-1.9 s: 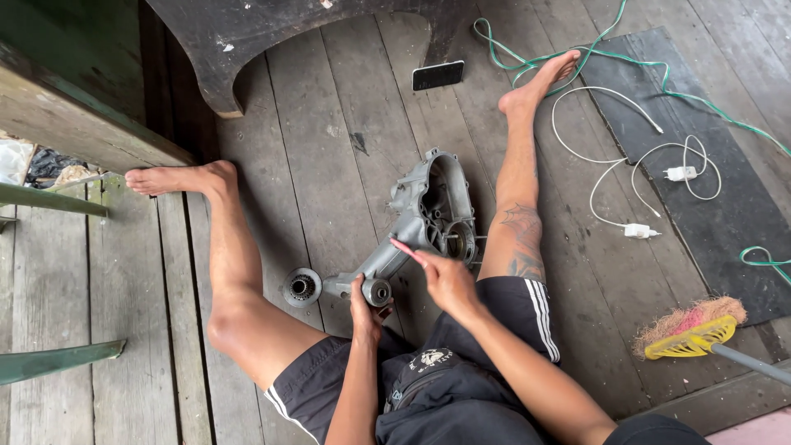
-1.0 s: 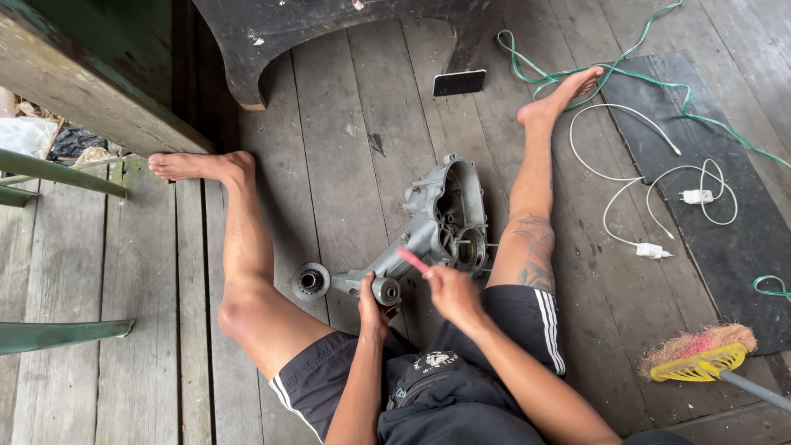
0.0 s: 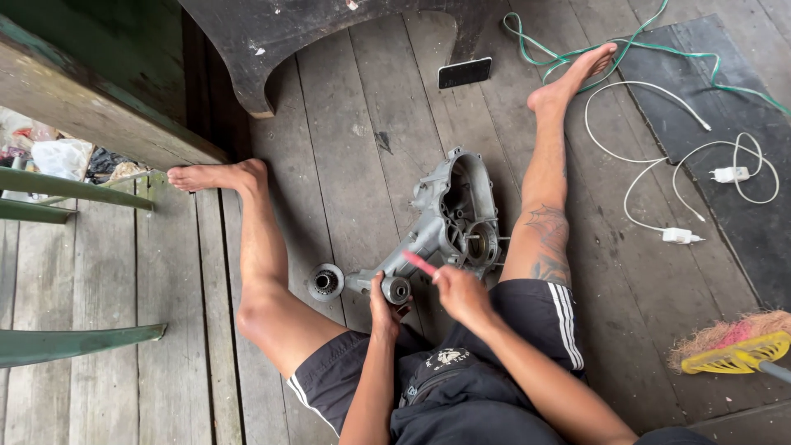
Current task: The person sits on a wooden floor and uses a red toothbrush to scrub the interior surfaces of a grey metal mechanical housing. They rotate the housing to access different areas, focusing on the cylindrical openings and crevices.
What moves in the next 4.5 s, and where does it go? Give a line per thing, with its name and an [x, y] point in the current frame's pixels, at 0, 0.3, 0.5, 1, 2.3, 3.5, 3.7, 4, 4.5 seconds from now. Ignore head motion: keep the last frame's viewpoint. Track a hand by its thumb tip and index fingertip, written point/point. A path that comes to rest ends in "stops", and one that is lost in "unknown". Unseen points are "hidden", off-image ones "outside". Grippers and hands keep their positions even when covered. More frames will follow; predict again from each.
red toothbrush: [428, 268] [432, 254] [423, 275] [418, 280] [441, 254] [432, 267] [446, 248] [429, 262] [416, 276]
right hand: [437, 275]/[435, 280] [439, 267]/[436, 275] [433, 278]/[431, 285] [429, 284]/[428, 291] [452, 267]/[449, 275] [442, 274]/[442, 285] [452, 256]/[453, 269] [435, 270]/[438, 282] [425, 276]/[428, 291]

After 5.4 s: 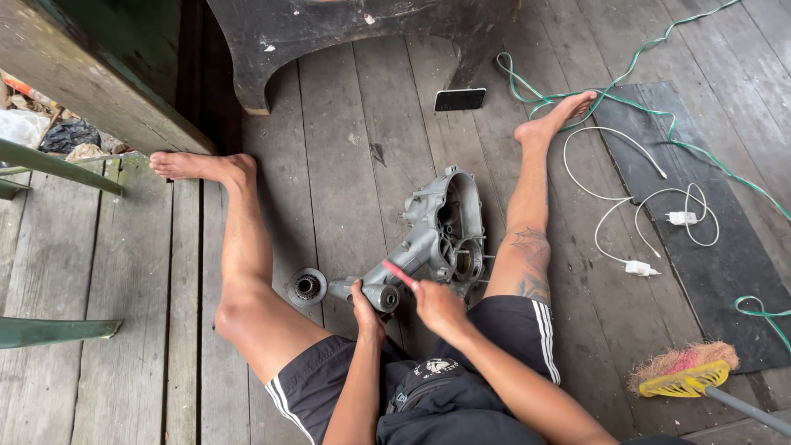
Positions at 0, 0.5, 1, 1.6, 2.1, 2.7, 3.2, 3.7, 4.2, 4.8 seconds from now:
red toothbrush: [407, 279] [410, 282] [420, 307] [417, 312] [412, 314] [414, 311] [393, 300] [390, 298] [436, 296] [428, 271]
right hand: [414, 286]/[417, 299] [417, 285]/[418, 299] [431, 308]/[442, 329] [429, 317]/[423, 312] [423, 318]/[415, 315] [426, 315]/[418, 314] [404, 313]/[398, 300] [399, 309]/[396, 304] [443, 305]/[440, 300] [436, 279]/[432, 278]

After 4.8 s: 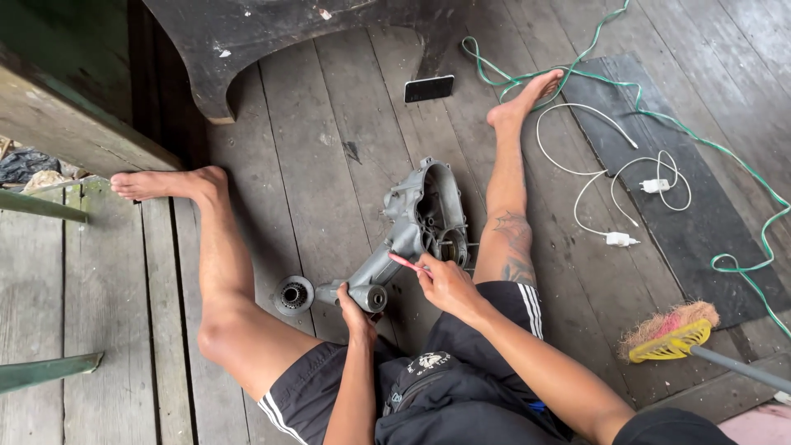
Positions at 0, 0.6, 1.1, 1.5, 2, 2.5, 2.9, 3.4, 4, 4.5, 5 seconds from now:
red toothbrush: [413, 266] [411, 263] [408, 257] [404, 251] [399, 249] [400, 249] [397, 243] [398, 244] [399, 248] [398, 274] [408, 255]
right hand: [421, 274]/[418, 273] [418, 273]/[415, 269] [415, 269]/[411, 264] [410, 263]/[407, 259] [407, 262]/[406, 262] [407, 264]/[407, 264] [406, 258]/[406, 259] [405, 257]/[405, 259] [407, 261]/[406, 261] [404, 285]/[402, 285] [413, 265]/[409, 262]

